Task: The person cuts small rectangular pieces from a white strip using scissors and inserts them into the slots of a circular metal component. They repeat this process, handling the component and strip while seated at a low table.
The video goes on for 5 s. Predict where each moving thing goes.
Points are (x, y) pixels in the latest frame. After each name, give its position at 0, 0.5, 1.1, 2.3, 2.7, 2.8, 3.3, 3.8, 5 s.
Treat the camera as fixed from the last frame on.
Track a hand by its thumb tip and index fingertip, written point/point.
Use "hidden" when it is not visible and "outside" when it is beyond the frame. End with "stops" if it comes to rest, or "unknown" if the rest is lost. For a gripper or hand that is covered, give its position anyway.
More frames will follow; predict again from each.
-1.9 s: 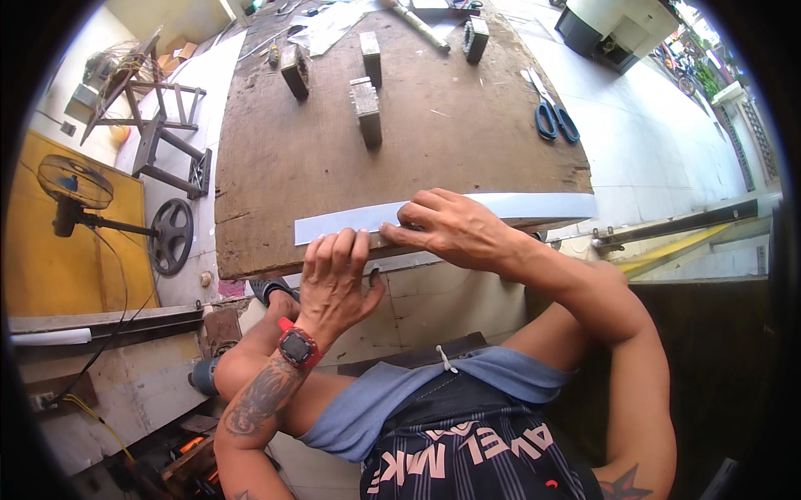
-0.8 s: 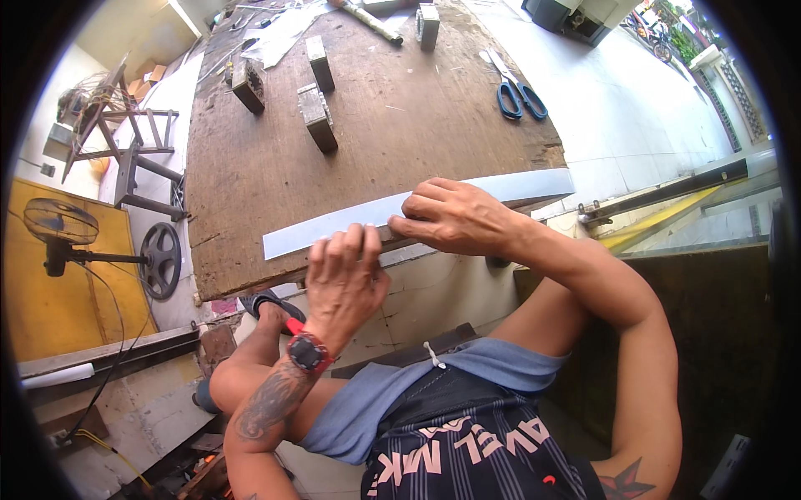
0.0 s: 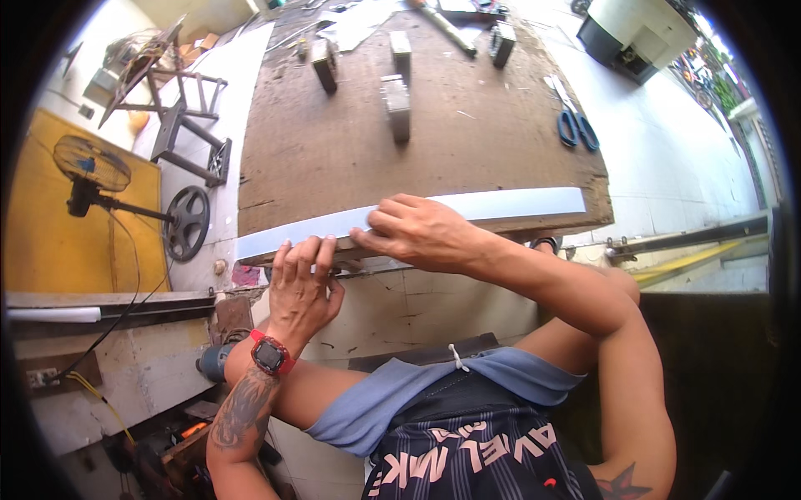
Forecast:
long translucent white strip: (416, 211) (412, 212) (417, 211) (430, 209) (433, 207) (430, 207) (425, 206) (374, 209) (373, 210)
left hand: (334, 278)/(338, 235) (357, 276)/(362, 231) (371, 274)/(379, 227) (399, 268)/(411, 224) (416, 266)/(433, 220) (420, 263)/(436, 216) (441, 258)/(452, 217) (379, 263)/(388, 219) (421, 256)/(439, 213)
right hand: (389, 243)/(367, 233) (410, 239)/(388, 229) (430, 237)/(413, 226) (468, 230)/(452, 219) (479, 227)/(462, 217) (479, 227)/(463, 216) (497, 224)/(476, 214) (448, 231)/(427, 219) (484, 227)/(464, 214)

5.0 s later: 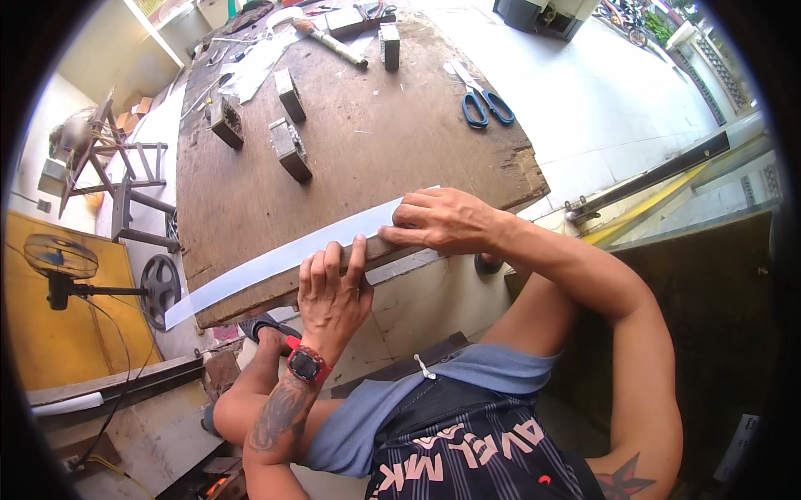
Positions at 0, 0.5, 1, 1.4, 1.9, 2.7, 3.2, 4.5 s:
long translucent white strip: (298, 251) (262, 264) (264, 262) (268, 261) (269, 261) (271, 268) (281, 278) (316, 212)
blue-handled scissors: (478, 96) (478, 96) (478, 96) (478, 96) (478, 96) (478, 96) (471, 92) (352, 254)
left hand: (360, 280)/(360, 237) (317, 298)/(317, 256) (337, 295)/(332, 251) (351, 289)/(355, 244) (368, 283)/(368, 235) (337, 287)/(338, 243) (265, 316)/(271, 284) (289, 236)/(294, 239)
right hand: (408, 237)/(383, 231) (368, 252)/(347, 243) (387, 243)/(368, 235) (398, 239)/(374, 232) (418, 233)/(397, 223) (418, 224)/(391, 222) (460, 87)/(474, 78) (316, 229)/(303, 228)

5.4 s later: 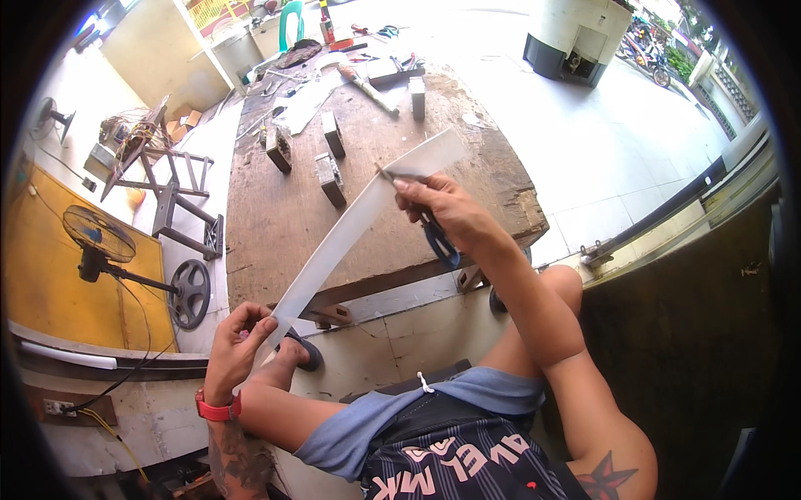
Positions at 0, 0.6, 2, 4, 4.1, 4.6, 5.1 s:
long translucent white strip: (328, 252) (291, 304) (369, 170) (407, 237) (407, 243) (346, 357) (339, 232)
blue-handled scissors: (423, 215) (406, 257) (381, 291) (438, 160) (444, 157) (470, 164) (374, 269)
left hand: (274, 321)/(270, 323) (218, 335)/(210, 326) (344, 266)/(348, 270) (413, 363)/(413, 359) (406, 380)/(407, 376) (259, 403)/(256, 394) (320, 262)/(296, 229)
right hand: (398, 183)/(390, 192) (379, 294)/(337, 242) (357, 263)/(342, 262) (423, 141)/(414, 125) (431, 134)/(423, 119) (471, 134)/(448, 111) (347, 268)/(341, 267)

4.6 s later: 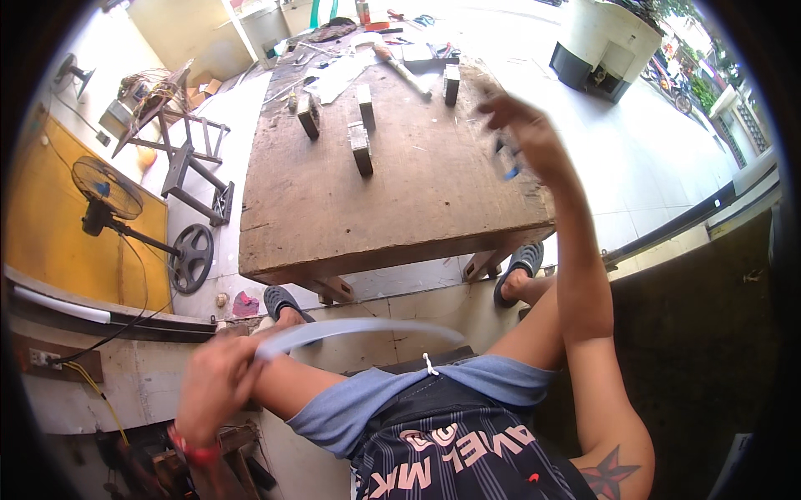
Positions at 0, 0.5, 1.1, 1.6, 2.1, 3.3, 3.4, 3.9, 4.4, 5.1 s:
long translucent white strip: (357, 325) (367, 197) (365, 270) (371, 224) (380, 203) (377, 200) (378, 200) (381, 209) (377, 202) (338, 181)
blue-handled scissors: (503, 147) (401, 235) (449, 208) (483, 166) (475, 171) (475, 171) (476, 171) (446, 161) (397, 177) (393, 209)
left hand: (261, 365)/(257, 356) (348, 221)/(326, 186) (365, 258)/(363, 257) (361, 190)/(347, 186) (370, 180)/(355, 177) (367, 200)/(356, 195) (367, 201)/(357, 196) (372, 213)/(362, 209) (361, 192)/(344, 180) (342, 184)/(328, 151)
right hand: (505, 121)/(486, 97) (371, 233)/(364, 233) (421, 170)/(409, 162) (447, 159)/(442, 148) (394, 218)/(408, 187) (493, 186)/(493, 171) (495, 192)/(492, 173) (431, 186)/(437, 166) (380, 205)/(388, 191) (387, 230)/(394, 215)

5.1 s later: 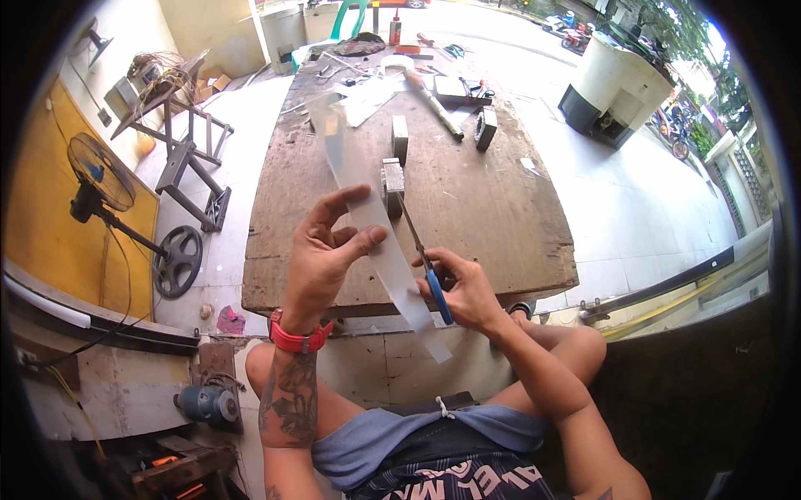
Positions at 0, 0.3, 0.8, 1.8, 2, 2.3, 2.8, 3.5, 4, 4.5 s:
long translucent white strip: (373, 227) (382, 245) (388, 247) (395, 250) (398, 250) (404, 252) (412, 255) (406, 272) (411, 277) (412, 287)
blue-handled scissors: (425, 262) (422, 291) (424, 296) (429, 298) (431, 296) (433, 293) (435, 288) (431, 296) stops
left hand: (379, 232)/(364, 190) (387, 239)/(366, 196) (391, 243)/(372, 201) (400, 254)/(378, 208) (405, 259)/(384, 212) (411, 263)/(392, 217) (420, 272)/(400, 222) (392, 247)/(374, 194) (402, 257)/(382, 202) (397, 240)/(375, 187)
right hand: (414, 283)/(419, 264) (410, 310)/(411, 287) (411, 316)/(412, 294) (415, 315)/(416, 294) stops

